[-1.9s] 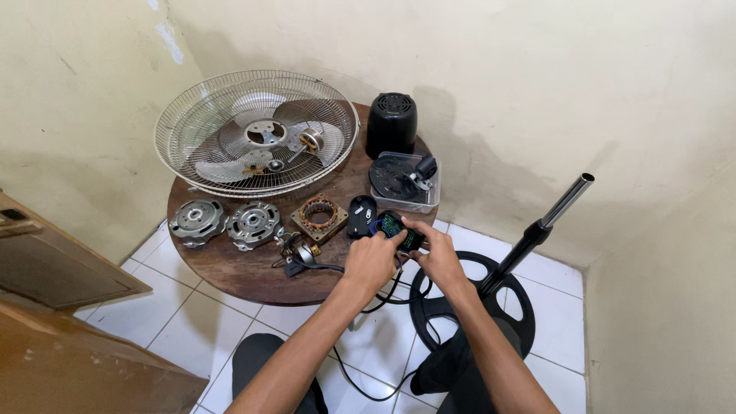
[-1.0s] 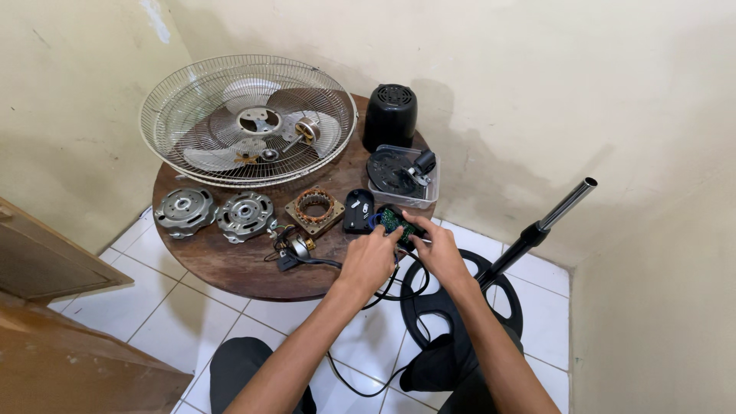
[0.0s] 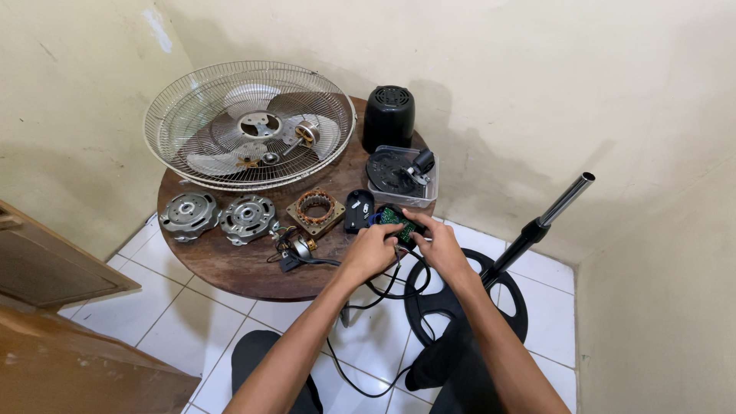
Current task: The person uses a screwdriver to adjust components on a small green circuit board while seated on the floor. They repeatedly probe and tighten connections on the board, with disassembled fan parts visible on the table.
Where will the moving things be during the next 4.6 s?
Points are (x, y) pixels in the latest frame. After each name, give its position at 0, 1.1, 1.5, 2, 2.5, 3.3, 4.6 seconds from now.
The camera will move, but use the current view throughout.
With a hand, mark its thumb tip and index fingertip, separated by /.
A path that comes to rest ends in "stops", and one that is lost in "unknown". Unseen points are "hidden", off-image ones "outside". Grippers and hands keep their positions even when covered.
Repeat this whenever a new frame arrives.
black-handled screwdriver: hidden hidden hidden hidden (353, 210) (371, 224) (366, 195)
left hand: (396, 239)/(401, 224) (395, 227)/(397, 222) (399, 232)/(400, 222) (400, 203)/(399, 194) (362, 221)/(355, 205) (379, 233)/(377, 223) (360, 208)/(366, 197)
right hand: (410, 235)/(404, 209) (409, 229)/(407, 202) (408, 230)/(406, 202) (411, 234)/(413, 214) (405, 250)/(406, 219) (401, 250)/(411, 217) (398, 245)/(400, 212)

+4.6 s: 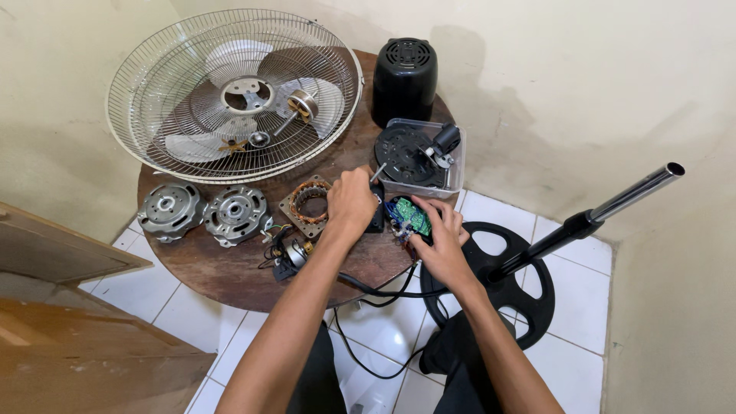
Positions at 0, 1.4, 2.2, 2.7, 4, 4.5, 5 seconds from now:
green circuit board in black housing: (411, 216) (412, 216) (423, 222) (421, 222) (422, 220) stops
black-handled screwdriver: (374, 177) (367, 181) (392, 202) stops
left hand: (366, 194)/(373, 180) (375, 201)/(367, 194) (410, 217)/(402, 209) (408, 217)/(402, 212) (410, 211)/(401, 204) stops
right hand: (411, 241)/(414, 201) (413, 242)/(423, 196) (419, 245)/(429, 201) (417, 245)/(420, 202) (420, 216)/(427, 206) stops

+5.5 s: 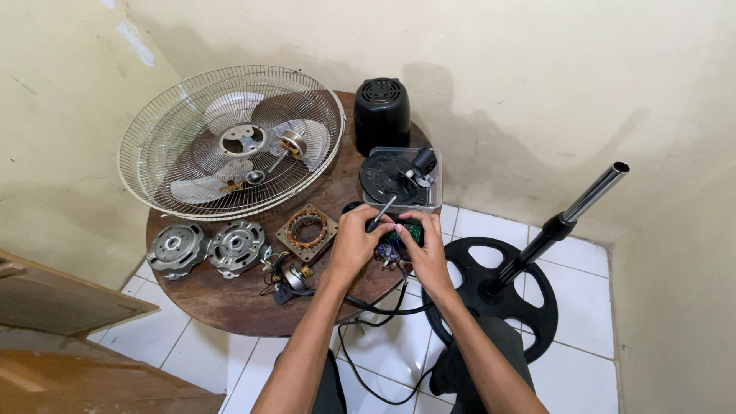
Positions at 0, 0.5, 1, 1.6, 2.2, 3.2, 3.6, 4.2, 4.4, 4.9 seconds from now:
black-handled screwdriver: (377, 217) (377, 219) (379, 218) (379, 218) (375, 241) (381, 245) (383, 247) (383, 243) (383, 245) (369, 236)
left hand: (394, 227)/(388, 221) (394, 227)/(387, 220) (394, 227)/(388, 220) (395, 226)/(386, 220) (377, 243)/(382, 223) (384, 245)/(388, 228) (391, 247)/(384, 236) (379, 254)/(379, 247) (379, 250)/(384, 246) (373, 244)/(372, 220)

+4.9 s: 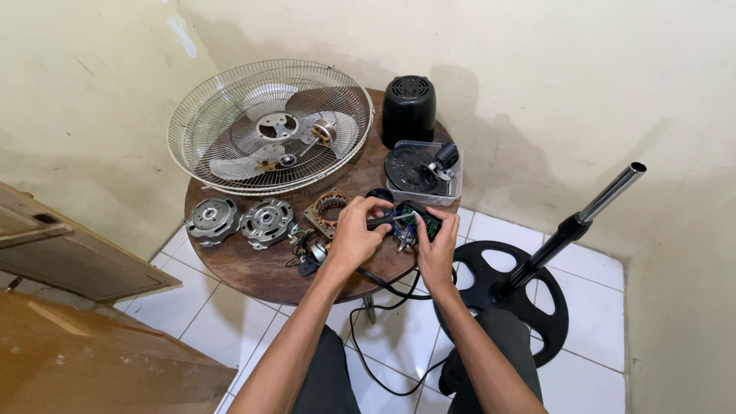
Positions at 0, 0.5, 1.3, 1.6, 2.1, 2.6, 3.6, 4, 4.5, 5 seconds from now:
left hand: (390, 227)/(390, 205) (389, 210)/(387, 199) (397, 232)/(397, 219) (402, 224)/(396, 211) (396, 235)/(392, 219) (395, 228)/(393, 213) (387, 219)/(382, 213) (393, 230)/(388, 208) (396, 220)/(390, 210) (400, 228)/(395, 211)

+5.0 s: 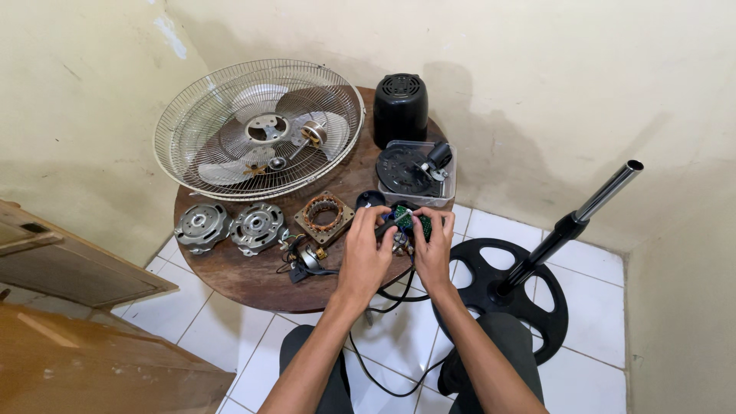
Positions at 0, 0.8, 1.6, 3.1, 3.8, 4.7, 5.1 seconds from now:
green circuit board in black housing: (411, 220) (411, 220) (413, 218) (365, 216) (367, 221) (394, 221) (403, 224)
black-handled screwdriver: (391, 223) (391, 223) (391, 225) (332, 222) (333, 229) (361, 226) (372, 228)
small white plastic clip: hidden hidden hidden (358, 205) (357, 210) (389, 208) (393, 214)
left hand: (394, 229)/(388, 212) (395, 230)/(386, 212) (390, 223)/(384, 215) (332, 226)/(329, 217) (336, 236)/(333, 224) (368, 233)/(363, 217) (381, 228)/(376, 222)
right hand: (415, 219)/(418, 212) (417, 217)/(417, 210) (416, 214)/(426, 208) (363, 205)/(375, 198) (362, 212)/(378, 203) (394, 213)/(406, 202) (403, 214)/(412, 208)

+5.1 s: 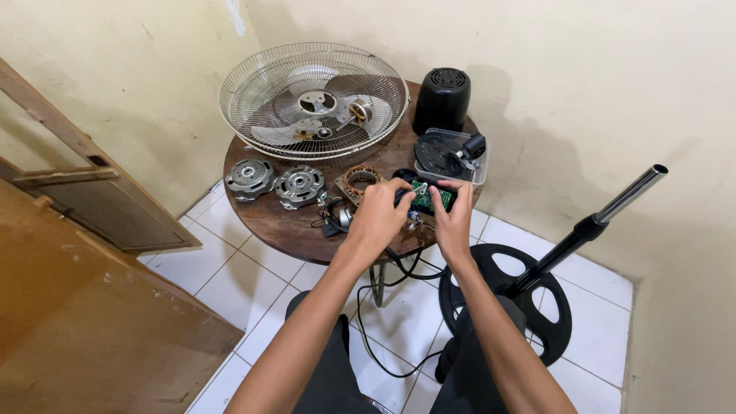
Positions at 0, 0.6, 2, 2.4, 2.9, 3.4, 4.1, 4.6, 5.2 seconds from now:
green circuit board in black housing: (431, 198) (436, 202) (436, 206) stops
black-handled screwdriver: (405, 193) (410, 196) (413, 202) (415, 204) hidden hidden hidden hidden hidden
small white plastic clip: (423, 187) (431, 190) (430, 199) stops
left hand: (414, 193)/(408, 190) (417, 199)/(414, 191) (422, 202)/(418, 199) stops
right hand: (433, 188)/(442, 185) (430, 196)/(442, 191) (430, 204)/(435, 196) (433, 207)/(439, 196) (429, 205)/(436, 194) (433, 202)/(438, 193) (435, 205)/(440, 198) stops

